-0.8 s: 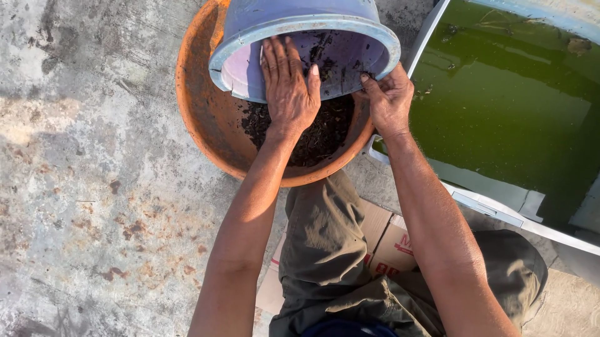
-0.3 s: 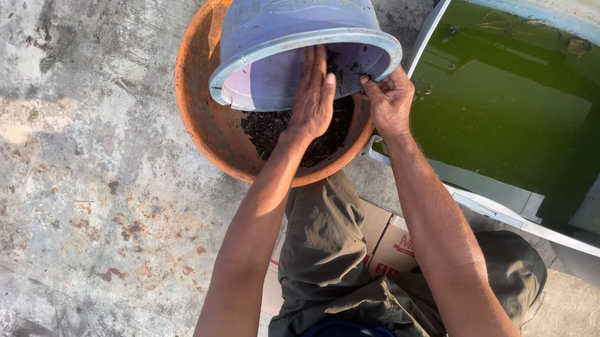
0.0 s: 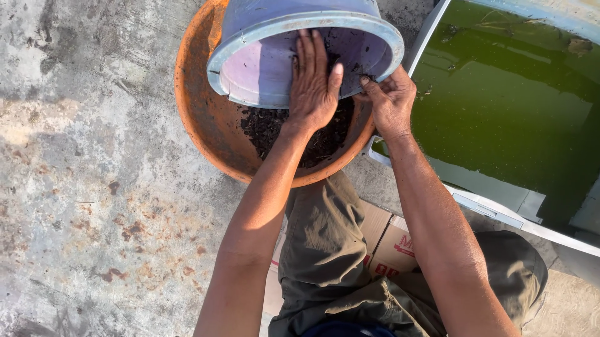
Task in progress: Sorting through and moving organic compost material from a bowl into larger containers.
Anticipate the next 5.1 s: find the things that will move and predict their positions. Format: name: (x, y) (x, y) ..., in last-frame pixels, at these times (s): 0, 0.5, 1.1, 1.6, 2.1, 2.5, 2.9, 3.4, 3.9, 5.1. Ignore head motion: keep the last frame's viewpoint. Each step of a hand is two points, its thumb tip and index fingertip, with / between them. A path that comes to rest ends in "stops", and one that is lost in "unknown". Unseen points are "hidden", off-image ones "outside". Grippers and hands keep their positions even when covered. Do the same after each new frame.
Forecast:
purple plastic bowl: (304, 42) (301, 41) (300, 50) (304, 40) (321, 58) (321, 59) (328, 43) (317, 43) (308, 49) (310, 21)
left hand: (336, 69)/(313, 34) (344, 105)/(348, 78) (325, 112)/(333, 94) (326, 113)/(326, 108) (309, 105)/(302, 93) (307, 102)/(295, 82) (307, 99)/(295, 80) (332, 96)/(315, 83) (317, 69)/(287, 37) (337, 95)/(327, 86)
right hand: (363, 77)/(367, 61) (363, 79)/(369, 59) (366, 74)/(382, 48) (373, 73)/(384, 48) (390, 76)/(394, 50) (390, 83)/(391, 54) (392, 79)/(408, 40) (382, 84)/(393, 53) (378, 88)/(388, 54) (400, 58)/(415, 23)

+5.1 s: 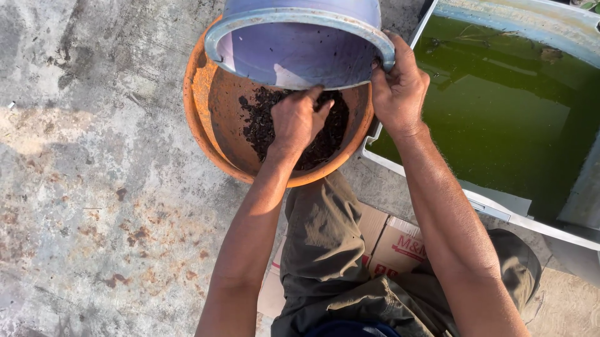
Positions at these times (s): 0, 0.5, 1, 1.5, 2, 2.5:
purple plastic bowl: (300, 36) (315, 38) (324, 34) (318, 38) (323, 40) (356, 37)
left hand: (328, 102)/(319, 95) (241, 70)/(227, 78) (251, 82)/(249, 74) (292, 85)/(270, 70) (271, 88)/(262, 76) (286, 88)/(272, 71)
right hand: (380, 66)/(389, 34) (394, 63)/(400, 34) (402, 59)/(410, 32) (394, 68)/(404, 45) (389, 75)/(404, 56) (418, 80)/(434, 62)

